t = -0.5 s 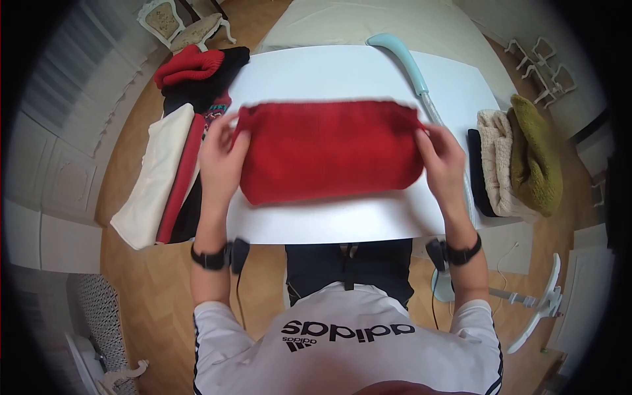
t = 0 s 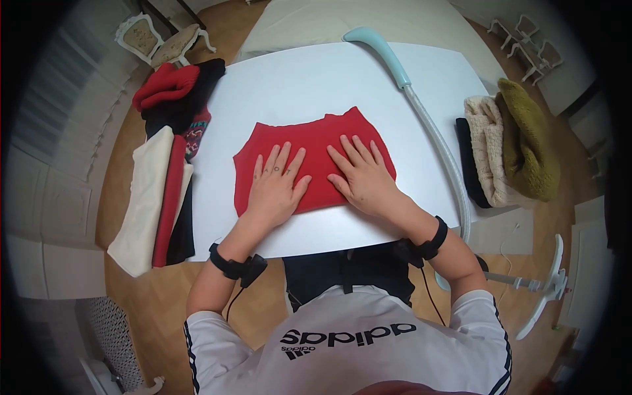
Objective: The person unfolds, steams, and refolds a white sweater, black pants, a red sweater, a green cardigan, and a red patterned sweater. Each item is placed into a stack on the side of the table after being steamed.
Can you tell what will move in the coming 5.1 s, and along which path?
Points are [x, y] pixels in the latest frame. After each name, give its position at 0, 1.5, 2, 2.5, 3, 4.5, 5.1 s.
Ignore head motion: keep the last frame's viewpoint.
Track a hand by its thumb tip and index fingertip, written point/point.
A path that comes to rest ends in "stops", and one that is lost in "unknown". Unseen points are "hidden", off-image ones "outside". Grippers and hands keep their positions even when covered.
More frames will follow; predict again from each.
folded red sweater: [314, 163] [437, 29] [441, 58] [452, 62] [447, 67] stops
white sweater with black lettering: [143, 202] [143, 202] [143, 202] [143, 202] [143, 202] [315, 124] [306, 133]
left hand: [305, 180]/[299, 150] [241, 189]/[243, 184] [242, 189]/[245, 185] [243, 188]/[245, 185] [242, 193]/[241, 185] [330, 149]/[322, 136] [247, 143]/[255, 133]
right hand: [334, 177]/[336, 147] [454, 26]/[458, 28] [428, 62]/[445, 49] [442, 76]/[442, 65] [373, 66]/[381, 52] [371, 93]/[354, 95] [384, 122]/[371, 103]

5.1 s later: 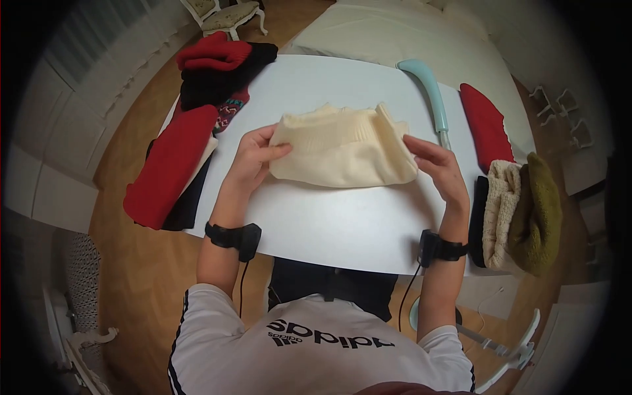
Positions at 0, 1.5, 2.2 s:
white sweater with black lettering: [342, 148] [341, 186] [342, 185]
left hand: [285, 140]/[294, 133] [261, 149]/[264, 130] [303, 222]/[306, 205]
right hand: [416, 162]/[410, 139] [456, 159]/[458, 159] [429, 216]/[427, 203]

